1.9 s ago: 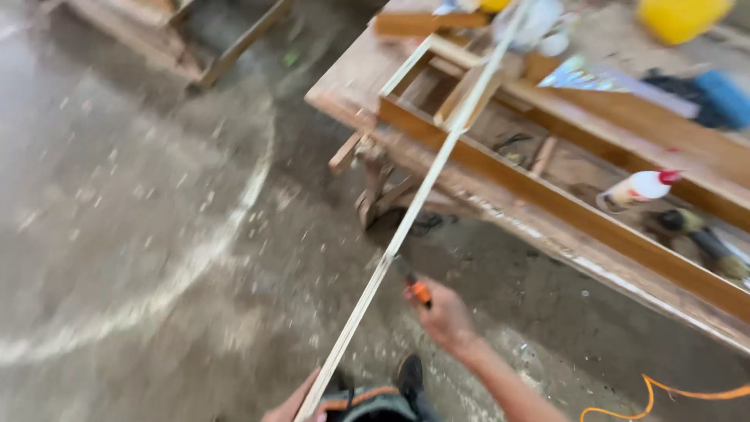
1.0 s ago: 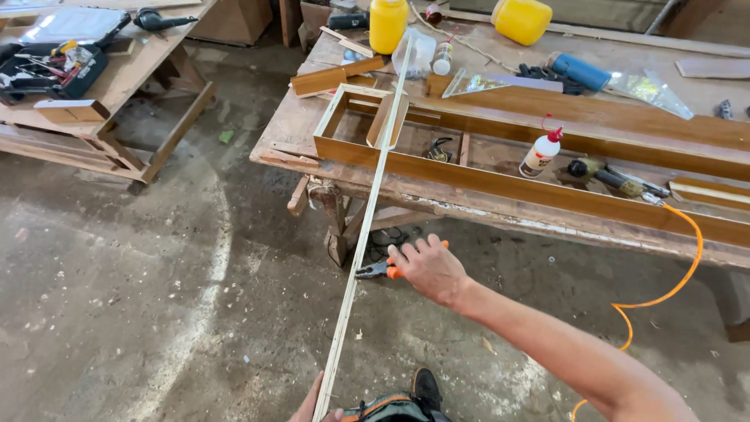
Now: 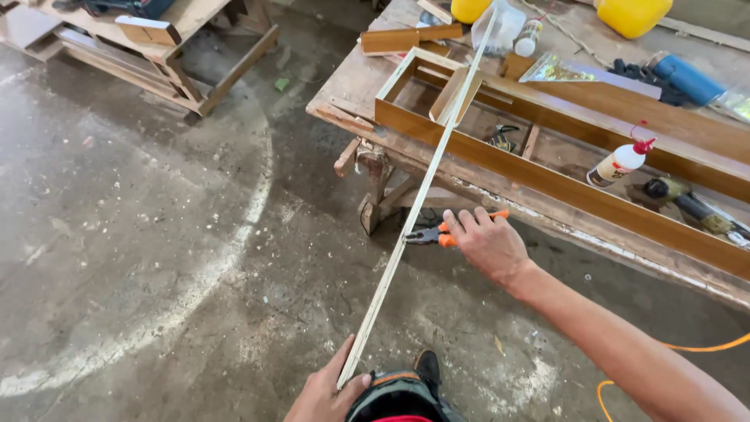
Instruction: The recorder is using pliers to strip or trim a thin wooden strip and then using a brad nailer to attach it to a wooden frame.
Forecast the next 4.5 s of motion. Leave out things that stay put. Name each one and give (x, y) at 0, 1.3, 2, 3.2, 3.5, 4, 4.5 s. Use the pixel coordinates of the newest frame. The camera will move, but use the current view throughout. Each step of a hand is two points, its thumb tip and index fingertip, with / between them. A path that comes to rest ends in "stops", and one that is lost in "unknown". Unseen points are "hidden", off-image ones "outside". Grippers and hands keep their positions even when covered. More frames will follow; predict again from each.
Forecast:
orange-handled pliers: (444, 234) (445, 237) (436, 240) (434, 257) (429, 250) (427, 243) (435, 243)
left hand: (364, 376)/(350, 332) (375, 372)/(359, 331) (366, 378)/(358, 334) (373, 378)/(358, 338) (377, 372)/(367, 332) (384, 377)/(376, 334) (383, 376)/(377, 336)
right hand: (461, 238)/(452, 213) (455, 235)/(467, 226) (444, 243)/(437, 233) (432, 262)/(433, 235) (434, 256)/(438, 226) (440, 250)/(442, 221) (445, 251)/(449, 220)

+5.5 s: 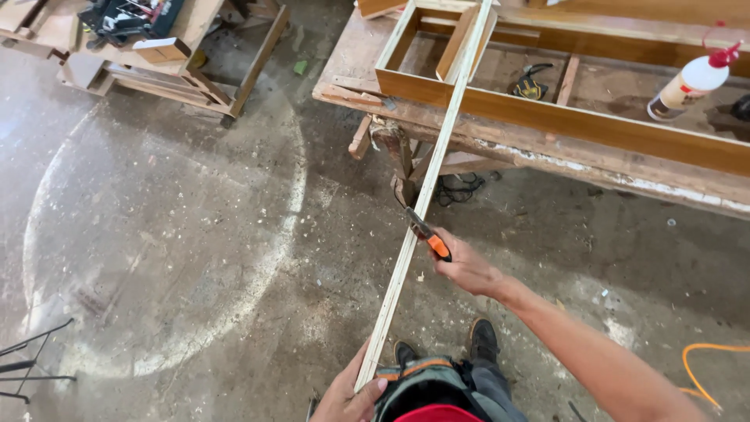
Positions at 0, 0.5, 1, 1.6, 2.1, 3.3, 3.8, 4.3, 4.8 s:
long thin plywood strip: (432, 172) (427, 181) (412, 208) (427, 202) (423, 218) (408, 222) (398, 169) (420, 130) (430, 113)
orange-handled pliers: (431, 239) (471, 241) (477, 287) (464, 278) (461, 297) (450, 300) (403, 314) (413, 260) (421, 213)
left hand: (384, 385)/(377, 339) (381, 389)/(377, 341) (381, 371)/(380, 329) (416, 361)/(417, 315) (426, 365)/(428, 322) (404, 370)/(403, 315) (368, 370)/(369, 316) (379, 305)/(381, 256) (384, 254)/(391, 216)
right hand: (436, 267)/(426, 243) (466, 253)/(444, 240) (467, 295)/(461, 276) (467, 280)/(472, 255) (459, 303)/(468, 270) (452, 319)/(454, 279) (402, 324)/(410, 293) (409, 272)/(423, 232) (422, 232)/(436, 192)

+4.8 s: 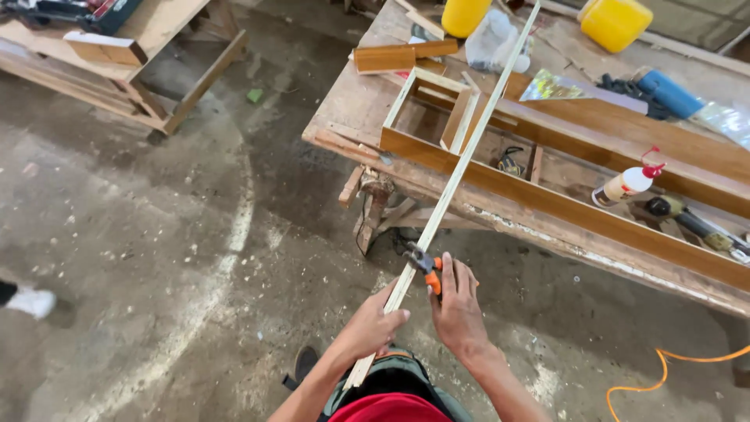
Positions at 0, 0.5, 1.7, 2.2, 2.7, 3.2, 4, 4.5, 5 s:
long thin plywood strip: (454, 182) (427, 168) (406, 164) (405, 165) (416, 187) (430, 175) (437, 178) (435, 187) (430, 186)
orange-handled pliers: (431, 272) (408, 256) (397, 255) (395, 255) (396, 262) (414, 265) (405, 264) stops
left hand: (405, 316)/(404, 273) (364, 284)/(373, 247) (356, 282)/(370, 249) (356, 279)/(369, 248) (360, 291)/(374, 255) (368, 291)/(378, 261) (373, 293)/(380, 257) (377, 297)/(383, 260) (381, 292)/(385, 253)
right hand: (432, 290)/(448, 253) (411, 274)/(431, 240) (395, 271)/(406, 249) (393, 269)/(403, 250) (394, 279)/(404, 263) (397, 290)/(407, 275) (409, 279)/(426, 246) (408, 286)/(419, 249) (406, 283)/(415, 258)

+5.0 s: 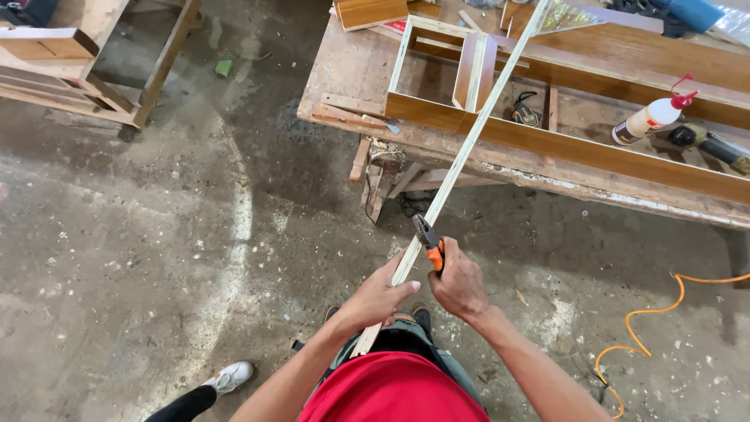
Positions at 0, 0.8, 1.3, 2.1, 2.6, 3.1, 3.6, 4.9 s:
long thin plywood strip: (457, 165) (455, 169) (451, 169) (441, 168) (431, 173) (429, 163) (459, 133) (452, 122)
orange-handled pliers: (432, 250) (466, 240) (460, 242) (457, 238) (450, 238) (448, 231) (439, 242) (445, 242)
left hand: (417, 288)/(413, 243) (410, 289)/(400, 247) (408, 287)/(396, 243) (398, 282)/(391, 246) (388, 282)/(384, 244) (385, 278)/(376, 245) (381, 287)/(378, 254) (383, 285)/(372, 247)
right hand: (436, 269)/(442, 241) (487, 262)/(475, 219) (485, 256)/(471, 217) (487, 257)/(469, 215) (466, 258)/(468, 230) (465, 236)/(464, 226) (440, 247)/(440, 240) (466, 247)/(457, 226)

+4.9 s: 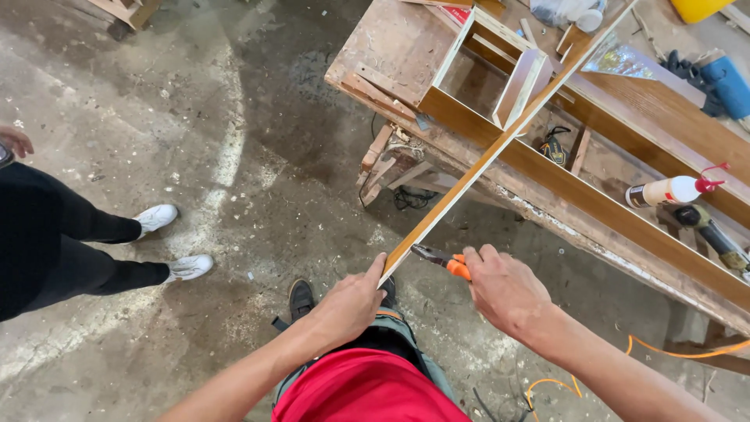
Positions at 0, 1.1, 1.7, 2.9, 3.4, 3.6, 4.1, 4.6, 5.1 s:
long thin plywood strip: (498, 147) (500, 152) (491, 167) (477, 197) (474, 203) (477, 201) (487, 186) (498, 170) (466, 184)
orange-handled pliers: (455, 266) (445, 275) (451, 271) (443, 269) (442, 274) (442, 274) (444, 272) (476, 269) (466, 317)
left hand: (383, 296)/(378, 253) (390, 316)/(391, 280) (403, 310)/(404, 275) (420, 310)/(422, 280) (404, 328)/(406, 289) (401, 328)/(403, 288) (401, 325)/(402, 284) (399, 318)/(398, 281) (382, 312)/(391, 284)
right hand: (477, 278)/(471, 253) (437, 283)/(448, 281) (459, 286)/(460, 248) (448, 286)/(462, 251) (441, 290)/(456, 257) (441, 293)/(455, 260) (445, 294)/(449, 258) (482, 293)/(452, 270) (462, 328)/(447, 314)

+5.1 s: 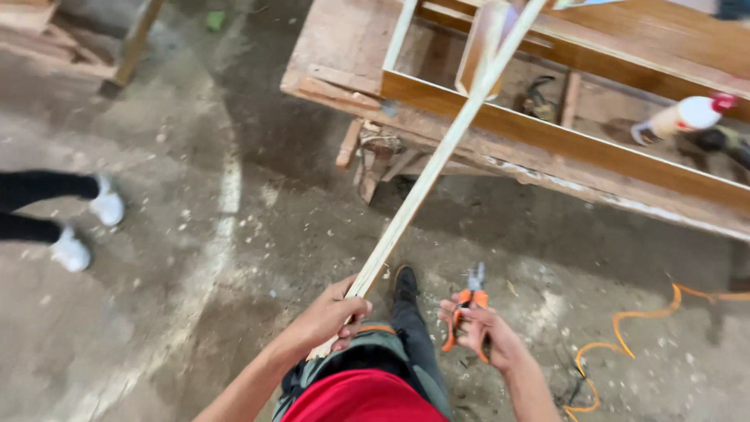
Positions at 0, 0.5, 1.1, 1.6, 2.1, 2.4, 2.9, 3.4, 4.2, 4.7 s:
long thin plywood strip: (436, 163) (460, 164) (466, 170) (468, 163) (465, 175) (472, 172) (466, 169) (477, 166) (475, 174) (480, 172)
orange-handled pliers: (472, 301) (429, 282) (435, 276) (466, 289) (465, 315) (477, 306) (453, 314) (438, 297) (430, 296) (437, 294)
left hand: (365, 310)/(377, 279) (391, 305)/(403, 264) (405, 324)/(407, 268) (392, 329)/(400, 277) (387, 317)/(401, 287) (391, 307)/(411, 286) (395, 318)/(407, 295) (405, 325)/(412, 307) (409, 328)/(417, 306) (417, 323)/(423, 301)
right hand: (468, 314)/(454, 301) (426, 289)/(452, 258) (434, 287)/(448, 262) (457, 301)/(442, 298) (460, 325)/(448, 307) (464, 322)/(444, 302) (448, 333)/(434, 309) (442, 311)/(459, 278) (436, 315)/(454, 278) (440, 313)/(452, 276)

